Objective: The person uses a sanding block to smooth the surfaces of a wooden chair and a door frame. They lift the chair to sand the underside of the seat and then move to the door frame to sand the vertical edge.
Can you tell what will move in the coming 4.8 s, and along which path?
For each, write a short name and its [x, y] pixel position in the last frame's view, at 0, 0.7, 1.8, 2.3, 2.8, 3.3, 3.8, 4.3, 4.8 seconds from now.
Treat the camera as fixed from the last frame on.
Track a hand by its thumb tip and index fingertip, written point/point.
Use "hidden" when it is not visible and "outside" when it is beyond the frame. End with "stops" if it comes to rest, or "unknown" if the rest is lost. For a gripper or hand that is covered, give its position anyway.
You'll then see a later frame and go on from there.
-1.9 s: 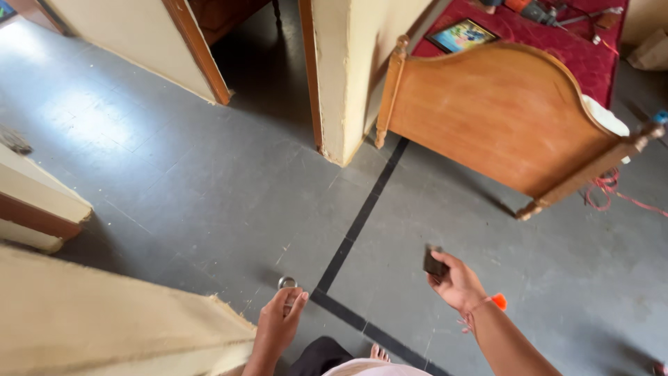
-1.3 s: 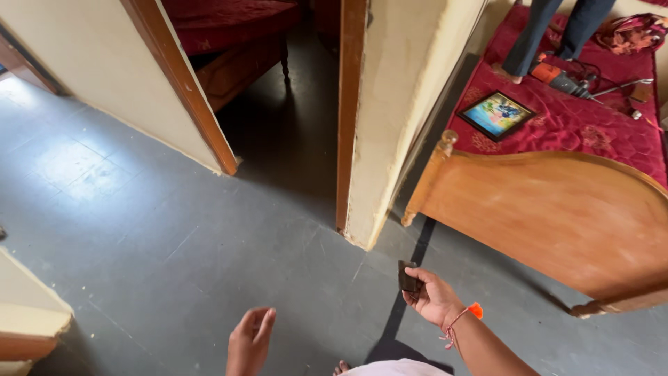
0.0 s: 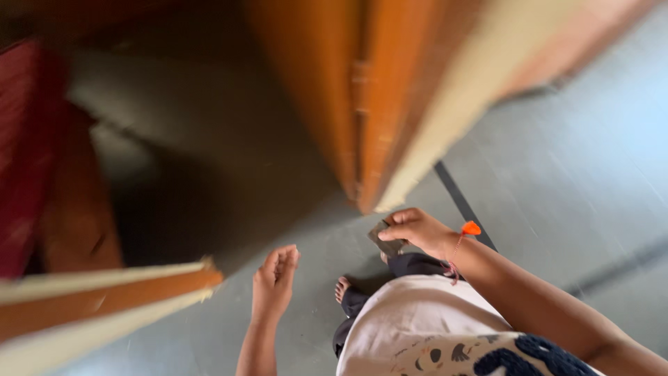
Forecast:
small dark folded sandpaper: [385, 238] outside outside outside outside outside outside outside outside
left hand: [295, 255]/[295, 250] outside/[649, 191] outside outside outside outside outside outside outside
right hand: [385, 234]/[382, 237] outside outside outside outside outside outside outside outside

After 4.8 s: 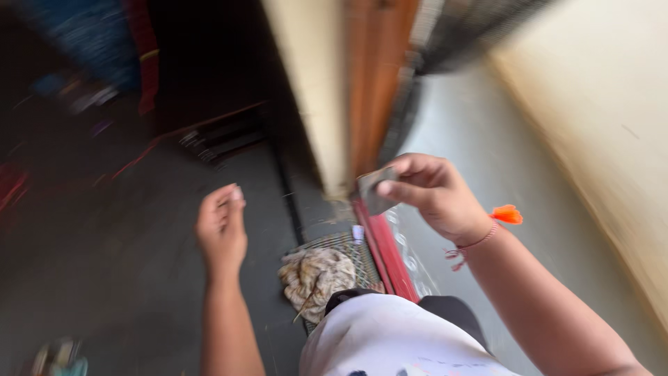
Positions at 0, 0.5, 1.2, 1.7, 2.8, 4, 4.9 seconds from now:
small dark folded sandpaper: [377, 191] [375, 161] [487, 198] [487, 184] [359, 209] [446, 145] [427, 148]
left hand: [238, 199]/[236, 191] [296, 257]/[284, 252] [464, 280]/[443, 278] [461, 259]/[439, 256] [297, 246]/[294, 240] [386, 187]/[379, 184] [387, 195]/[378, 195]
right hand: [387, 193]/[386, 184] [377, 151]/[373, 146] [484, 187]/[481, 186] [484, 174]/[481, 173] [362, 200]/[361, 193] [451, 139]/[452, 134] [428, 140]/[423, 142]

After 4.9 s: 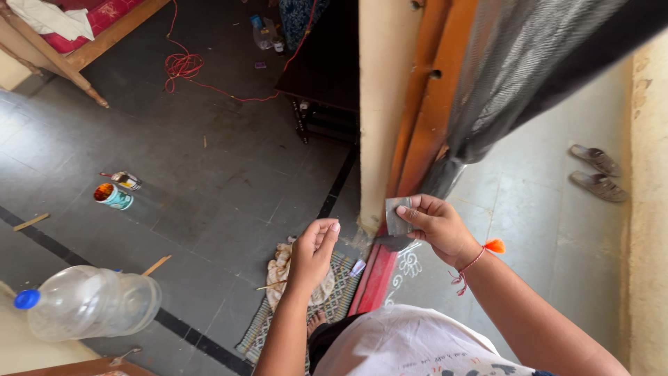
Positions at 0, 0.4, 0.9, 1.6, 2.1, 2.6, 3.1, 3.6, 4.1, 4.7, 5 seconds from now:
small dark folded sandpaper: [398, 216] [361, 214] [338, 214] [339, 212] [335, 211] [336, 213] [332, 214] [333, 216] [331, 218] [328, 239] [273, 259]
left hand: [337, 226]/[337, 223] [299, 215]/[301, 213] [274, 216]/[277, 215] [273, 219]/[277, 218] [268, 221]/[272, 221] [270, 223]/[274, 223] [267, 224]/[272, 224] [267, 227]/[272, 226] [267, 229]/[271, 228] [239, 290]/[243, 289] [169, 340]/[180, 338]
right hand: [402, 209]/[399, 209] [367, 209]/[366, 207] [342, 210]/[343, 208] [343, 207]/[342, 206] [339, 206]/[341, 204] [340, 208]/[340, 207] [337, 209]/[337, 207] [336, 211]/[336, 208] [335, 212]/[336, 210] [329, 233]/[328, 231] [274, 257]/[272, 258]

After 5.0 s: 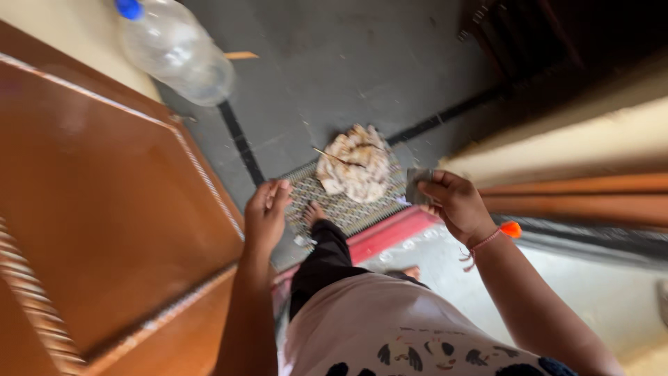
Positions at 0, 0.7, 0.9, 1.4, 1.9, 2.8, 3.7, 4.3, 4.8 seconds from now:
small dark folded sandpaper: [419, 186] [259, 73] [237, 38] outside outside outside outside outside outside
left hand: [285, 186]/[287, 185] [149, 123]/[164, 128] [142, 96]/[157, 100] outside outside outside outside outside outside
right hand: [424, 186]/[418, 183] [263, 74]/[262, 69] [240, 31]/[239, 28] outside outside outside outside outside outside

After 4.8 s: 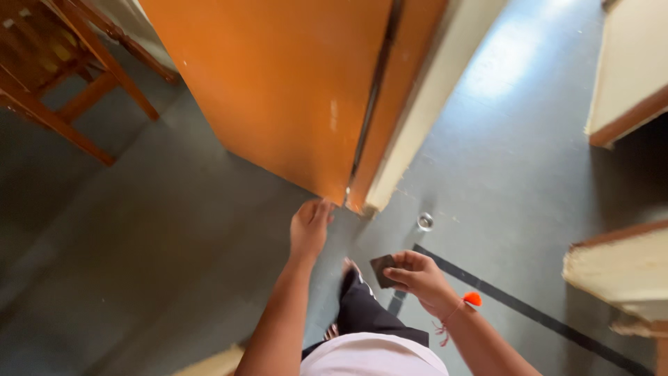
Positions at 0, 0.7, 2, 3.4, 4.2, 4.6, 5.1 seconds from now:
small dark folded sandpaper: [383, 272] [404, 63] [411, 22] outside [429, 8] outside outside
left hand: [325, 200]/[329, 206] [291, 92]/[295, 97] [335, 65]/[335, 75] [345, 68]/[346, 79] [350, 72]/[351, 82] [358, 68]/[357, 79] [351, 64]/[352, 76]
right hand: [388, 271]/[388, 263] [412, 69]/[406, 57] [417, 31]/[412, 24] outside [433, 9]/[438, 3] outside outside

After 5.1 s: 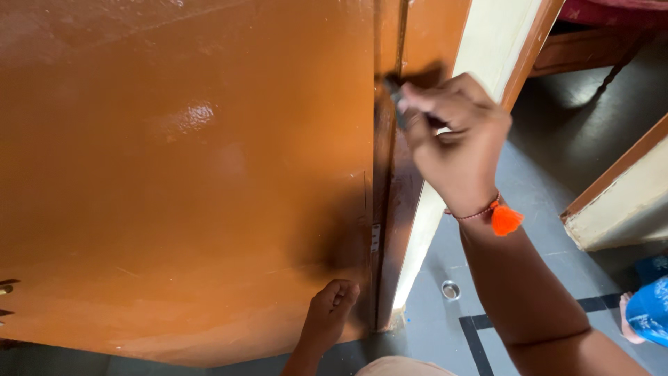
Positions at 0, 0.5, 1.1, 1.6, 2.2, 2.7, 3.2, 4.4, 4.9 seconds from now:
small dark folded sandpaper: [397, 99] [385, 125] [384, 141] [440, 219] outside [487, 350] [481, 290] [428, 128] [391, 110]
left hand: [355, 289]/[356, 291] [359, 277]/[362, 278] [354, 273]/[357, 276] [365, 291]/[368, 290] [387, 334]/[390, 338] [385, 320]/[389, 325] [394, 303]/[398, 305] [345, 292]/[347, 296] [342, 299]/[343, 300]
right hand: [414, 105]/[405, 96] [403, 125]/[388, 116] [396, 138]/[385, 129] [447, 220]/[449, 210] outside/[508, 371] [490, 351]/[492, 342] [483, 292]/[484, 281] [451, 137]/[435, 134] [399, 110]/[393, 108]

